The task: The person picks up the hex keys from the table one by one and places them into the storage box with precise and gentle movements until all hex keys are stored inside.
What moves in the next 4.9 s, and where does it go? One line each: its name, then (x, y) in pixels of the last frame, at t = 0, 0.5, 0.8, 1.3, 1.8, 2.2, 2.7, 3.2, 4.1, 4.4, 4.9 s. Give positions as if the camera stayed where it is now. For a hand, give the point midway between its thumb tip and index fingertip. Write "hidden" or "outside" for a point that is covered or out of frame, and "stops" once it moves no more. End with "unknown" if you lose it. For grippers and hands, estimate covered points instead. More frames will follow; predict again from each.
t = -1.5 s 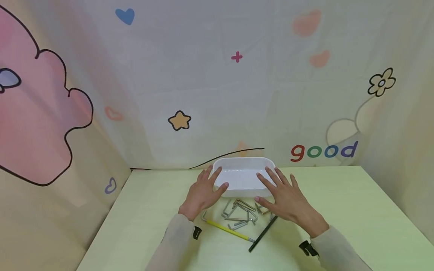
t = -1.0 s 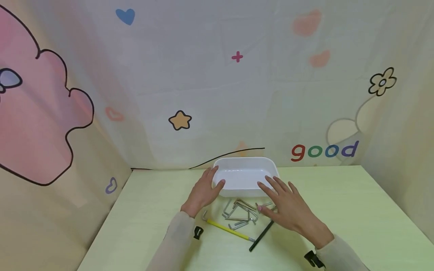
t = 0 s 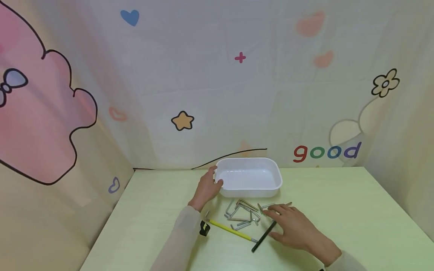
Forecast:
right hand: (265, 217) (266, 224) (268, 226) (268, 226) (268, 224) (268, 224) (267, 225) (268, 224) (268, 224) (269, 222) (269, 219)

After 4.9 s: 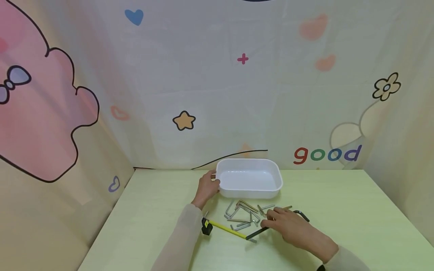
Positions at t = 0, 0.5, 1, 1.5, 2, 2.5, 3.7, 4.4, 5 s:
large black hex key: (275, 224) (276, 214) (276, 204) (270, 191) (267, 183) (264, 176) (256, 170) (251, 171) (250, 175)
right hand: (269, 220) (271, 213) (271, 202) (264, 193) (262, 182) (259, 174) (250, 169) (245, 169) (245, 174)

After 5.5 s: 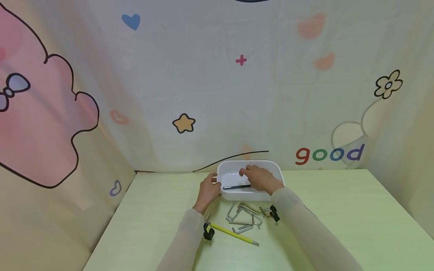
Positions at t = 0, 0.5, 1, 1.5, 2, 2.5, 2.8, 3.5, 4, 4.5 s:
right hand: (245, 176) (243, 176) (242, 176) (242, 180) (247, 187) (254, 196) (258, 201) (269, 207) (274, 209) (275, 211)

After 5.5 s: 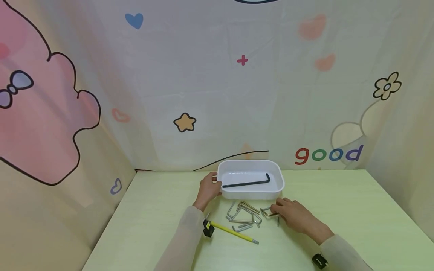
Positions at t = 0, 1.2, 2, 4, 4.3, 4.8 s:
brass-colored hex key: (277, 214) (274, 205) (270, 195) (255, 171) stops
right hand: (273, 209) (273, 202) (270, 194) (251, 171) stops

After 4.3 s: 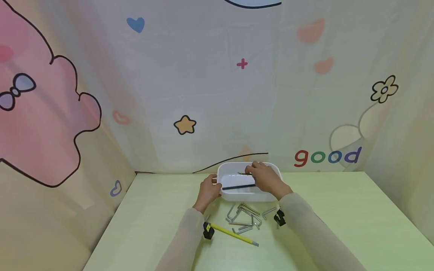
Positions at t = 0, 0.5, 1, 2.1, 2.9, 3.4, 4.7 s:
brass-colored hex key: (253, 173) (254, 175) (253, 178) (254, 190) stops
right hand: (250, 172) (250, 174) (249, 175) (249, 175) (248, 178) (250, 184) (257, 201)

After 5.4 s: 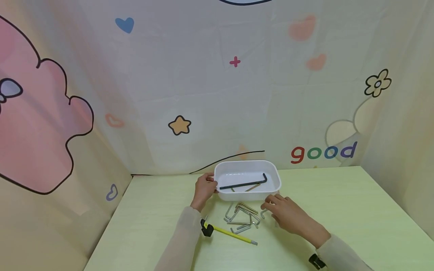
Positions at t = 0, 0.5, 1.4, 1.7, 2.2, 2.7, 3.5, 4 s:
right hand: (266, 207) (272, 210) (273, 212) (272, 212) (271, 213) (274, 214) stops

